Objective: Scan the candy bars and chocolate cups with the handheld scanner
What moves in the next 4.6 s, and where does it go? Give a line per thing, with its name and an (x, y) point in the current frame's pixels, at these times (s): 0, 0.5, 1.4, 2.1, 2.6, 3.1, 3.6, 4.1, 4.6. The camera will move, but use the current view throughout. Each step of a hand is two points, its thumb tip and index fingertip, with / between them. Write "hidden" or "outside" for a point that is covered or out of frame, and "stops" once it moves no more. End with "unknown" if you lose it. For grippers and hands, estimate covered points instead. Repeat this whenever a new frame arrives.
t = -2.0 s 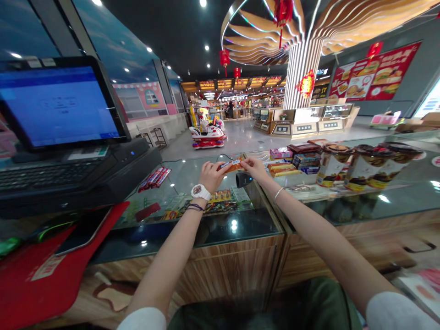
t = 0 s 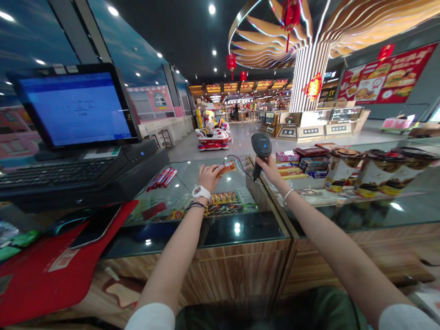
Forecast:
black handheld barcode scanner: (261, 150) (244, 163) (241, 165) (239, 178) (245, 185) (241, 186) (239, 189) stops
orange candy bar: (228, 168) (221, 167) (219, 167) (222, 168) (222, 170) (223, 170) (222, 173) (191, 181) (168, 190)
left hand: (219, 176)/(225, 166) (215, 176)/(218, 166) (213, 176)/(216, 167) (215, 178)/(218, 168) (215, 179)/(218, 169) (217, 179)/(220, 168) (219, 182)/(221, 172) (191, 190)/(190, 183) (171, 199)/(168, 192)
right hand: (255, 158)/(257, 155) (242, 169)/(249, 175) (239, 173)/(246, 177) (247, 185)/(236, 176) (252, 188)/(240, 185) (256, 184)/(240, 180) (240, 181)/(229, 176) (204, 187)/(194, 179) (183, 197)/(174, 186)

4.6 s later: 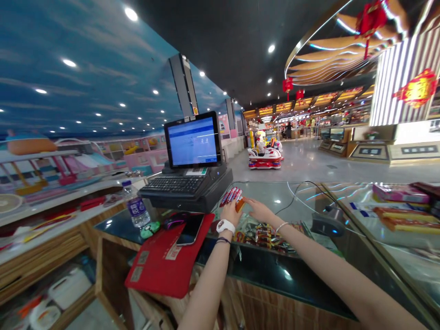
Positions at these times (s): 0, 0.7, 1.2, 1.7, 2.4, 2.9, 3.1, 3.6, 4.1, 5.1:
orange candy bar: (239, 204) (239, 213) (237, 214) (235, 214) (247, 202) (245, 195) (245, 195) (246, 191) stops
left hand: (242, 213)/(239, 206) (243, 231)/(236, 217) (238, 231)/(235, 220) (235, 231)/(233, 223) (250, 217)/(248, 209) (248, 205)/(247, 196) (248, 205)/(246, 198) (249, 208)/(245, 198) (278, 208)/(273, 193) (417, 236)/(407, 216)
right hand: (252, 213)/(243, 201) (249, 219)/(241, 210) (247, 223)/(237, 214) (247, 224)/(234, 216) (258, 216)/(246, 206) (251, 213)/(251, 205) (251, 212)/(250, 205) (256, 211)/(254, 199) (289, 213)/(280, 193) (427, 235)/(412, 210)

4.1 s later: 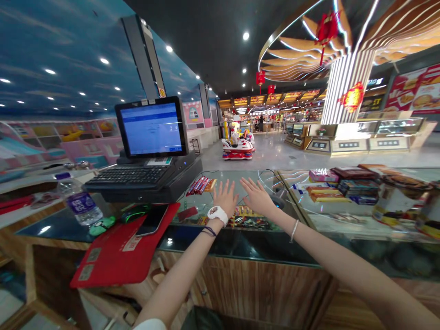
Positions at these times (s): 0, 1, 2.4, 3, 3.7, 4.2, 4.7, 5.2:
orange candy bar: (325, 192) (325, 192) (328, 190) (318, 187) (271, 178) (270, 181) (274, 182) (277, 181)
left hand: (237, 195)/(234, 182) (325, 207)/(322, 194) (321, 200)/(322, 196) (309, 192)/(312, 189) (263, 183)/(268, 174) (262, 185)/(266, 177) (263, 185)/(271, 180) (264, 187)/(272, 179)
right hand: (245, 198)/(239, 182) (332, 205)/(327, 189) (335, 202)/(329, 197) (321, 195)/(315, 182) (272, 183)/(266, 174) (279, 180)/(279, 171) (280, 177)/(280, 179) (283, 175)/(283, 178)

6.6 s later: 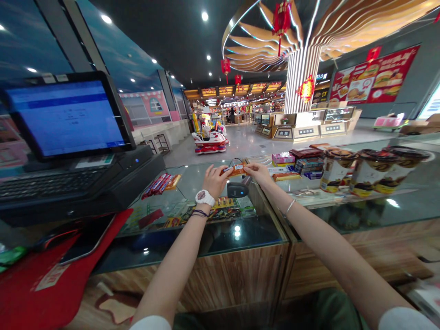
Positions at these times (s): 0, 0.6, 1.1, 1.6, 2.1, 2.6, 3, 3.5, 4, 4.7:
black handheld barcode scanner: (238, 190) (238, 190) (240, 190) (237, 183) (252, 157) (246, 162) (239, 168) stops
orange candy bar: (237, 170) (231, 171) (227, 170) (223, 170) (226, 171) (223, 171) (219, 172) stops
left hand: (226, 178)/(233, 169) (220, 178)/(226, 169) (218, 179)/(223, 170) (215, 179)/(220, 169) (216, 179)/(222, 170) (214, 178)/(220, 169) (211, 180)/(216, 171) stops
right hand: (242, 167)/(244, 169) (252, 186)/(236, 175) (248, 190)/(234, 184) (246, 186)/(233, 178) (246, 166)/(248, 156) (247, 163)/(250, 171) (239, 169)/(247, 181) stops

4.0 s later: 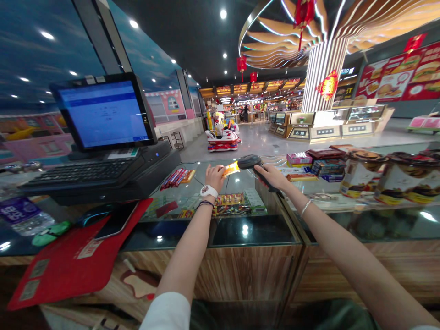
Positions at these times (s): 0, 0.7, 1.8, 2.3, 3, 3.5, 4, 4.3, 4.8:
black handheld barcode scanner: (253, 164) (253, 164) (250, 180) (255, 187) stops
orange candy bar: (231, 169) (231, 169) (233, 169) (234, 170) (229, 174) (201, 178) (197, 186) stops
left hand: (224, 177)/(229, 170) (224, 176)/(229, 168) (226, 176)/(230, 168) (228, 177)/(232, 168) (226, 181)/(226, 178) (200, 184)/(201, 181) (201, 189)/(198, 191) (187, 188)/(191, 185) (184, 196)/(193, 193)
right hand: (253, 165)/(260, 178) (253, 166)/(259, 178) (258, 188)/(247, 180) (265, 189)/(251, 186) (258, 176)/(244, 171) (215, 191)/(203, 182) (205, 195)/(199, 185) (205, 198)/(200, 188) (191, 207)/(191, 198)

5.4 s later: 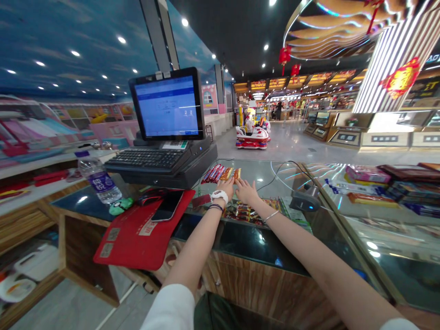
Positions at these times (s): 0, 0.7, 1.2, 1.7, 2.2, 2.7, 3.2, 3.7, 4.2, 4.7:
orange candy bar: (371, 200) (371, 200) (371, 200) (371, 200) (371, 200) (371, 200) (371, 200) (370, 191) (370, 186) (322, 168)
left hand: (232, 188)/(236, 179) (229, 185)/(232, 177) (233, 184)/(236, 174) (268, 186)/(270, 172) (340, 206)/(347, 193) (355, 201)/(362, 190) (352, 196)/(356, 185) (354, 197)/(356, 192) (349, 188)/(355, 187) (305, 174)/(311, 166)
right hand: (236, 190)/(234, 180) (235, 188)/(232, 179) (242, 192)/(236, 177) (281, 199)/(273, 176) (354, 209)/(347, 186) (375, 202)/(370, 185) (369, 198)/(367, 181) (371, 198)/(366, 190) (369, 194)/(359, 186) (323, 176)/(316, 171)

